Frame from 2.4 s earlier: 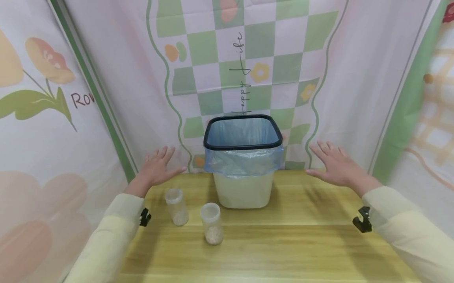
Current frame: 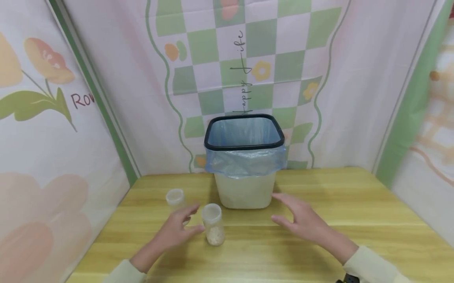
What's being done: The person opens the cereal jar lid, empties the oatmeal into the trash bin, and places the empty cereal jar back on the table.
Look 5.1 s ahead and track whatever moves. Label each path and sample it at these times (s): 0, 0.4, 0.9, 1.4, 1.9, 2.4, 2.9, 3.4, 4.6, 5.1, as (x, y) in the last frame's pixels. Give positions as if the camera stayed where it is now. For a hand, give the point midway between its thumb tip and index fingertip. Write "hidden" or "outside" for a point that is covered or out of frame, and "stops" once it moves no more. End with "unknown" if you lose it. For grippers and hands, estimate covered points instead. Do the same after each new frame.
clear plastic cereal jar: (214, 228) (214, 228) (214, 228) (224, 232) (235, 233) (240, 234) (242, 235) (243, 237) (243, 232) (244, 230)
round translucent jar lid: (211, 212) (211, 212) (211, 213) (224, 214) (240, 215) (252, 218) (255, 219) (254, 218) (248, 211) (254, 216)
left hand: (211, 215) (218, 221) (225, 227) (236, 227) (248, 230) (255, 233) (257, 234) (259, 236) (257, 230) (259, 232)
right hand: (281, 205) (271, 210) (263, 216) (261, 219) (258, 218) (258, 218) (259, 219) (258, 217) (263, 214) (262, 218)

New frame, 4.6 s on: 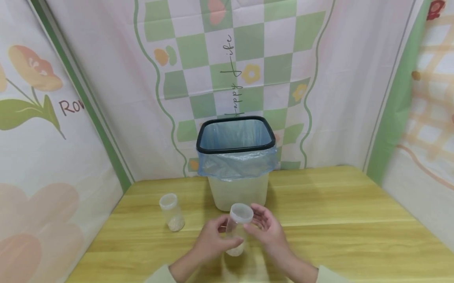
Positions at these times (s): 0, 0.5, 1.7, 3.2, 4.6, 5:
clear plastic cereal jar: (237, 233) (239, 232) (238, 246) (242, 237) stops
round translucent jar lid: (241, 212) (248, 217) (245, 222) (249, 220) (244, 213) (248, 218)
left hand: (251, 231) (253, 233) (250, 243) (257, 236) (253, 229) (255, 233)

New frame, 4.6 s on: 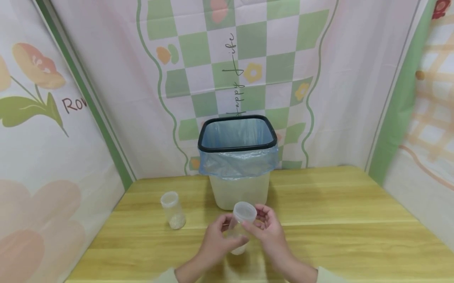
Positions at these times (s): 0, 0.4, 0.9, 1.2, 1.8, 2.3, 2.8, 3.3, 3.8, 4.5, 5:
clear plastic cereal jar: (240, 232) (241, 235) (241, 239) (242, 246) (239, 235) (243, 238) (244, 239) (243, 238) (241, 236) (238, 232) (237, 232)
round translucent jar lid: (245, 211) (249, 217) (248, 217) (248, 222) (244, 213) (248, 218) (249, 220) (251, 212) (266, 203) (292, 197) (308, 196)
left hand: (253, 228) (256, 232) (255, 234) (255, 241) (252, 230) (255, 235) (256, 237) (257, 236) (254, 234) (250, 232) (249, 231)
right hand: (258, 213) (255, 216) (254, 218) (255, 223) (257, 214) (255, 218) (256, 219) (260, 211) (275, 201) (298, 196) (314, 195)

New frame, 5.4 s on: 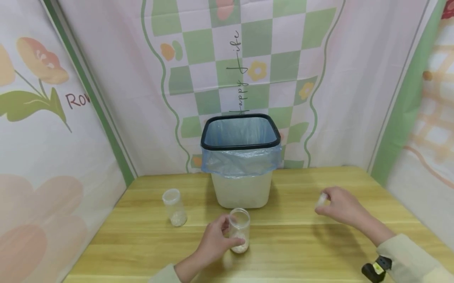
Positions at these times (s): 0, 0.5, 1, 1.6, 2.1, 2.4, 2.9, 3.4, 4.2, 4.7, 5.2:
clear plastic cereal jar: (240, 231) (240, 233) (239, 233) (239, 233) (239, 232) (239, 233) (239, 233) (239, 232) (240, 232) (245, 231) (249, 233)
round translucent jar lid: (321, 201) (329, 210) (329, 214) (328, 218) (329, 220) (330, 220) (332, 220) stops
right hand: (328, 203) (341, 217) unknown

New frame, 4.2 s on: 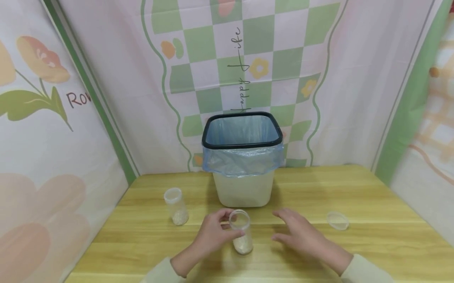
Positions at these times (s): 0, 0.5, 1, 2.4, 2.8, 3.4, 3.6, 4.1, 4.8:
clear plastic cereal jar: (241, 232) (246, 231) (250, 232) (255, 227) (261, 224) (269, 220) (272, 218) (281, 207) (292, 188)
left hand: (251, 223) (249, 223) (250, 226) (248, 219) (235, 198) (226, 161) (229, 153) (231, 146) (230, 142)
right hand: (282, 224) (271, 226) (263, 231) (263, 233) (270, 230) (276, 227) (279, 223) (288, 212) (298, 194)

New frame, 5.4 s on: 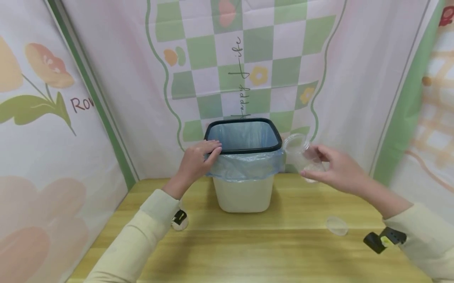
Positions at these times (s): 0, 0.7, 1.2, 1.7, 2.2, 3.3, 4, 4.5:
clear plastic cereal jar: (304, 158) (291, 119) (274, 106) (266, 111) (261, 113) (257, 122) (253, 124) hidden
right hand: (312, 165) (300, 123) (287, 110) (280, 112) (277, 112) (271, 114) (262, 120) unknown

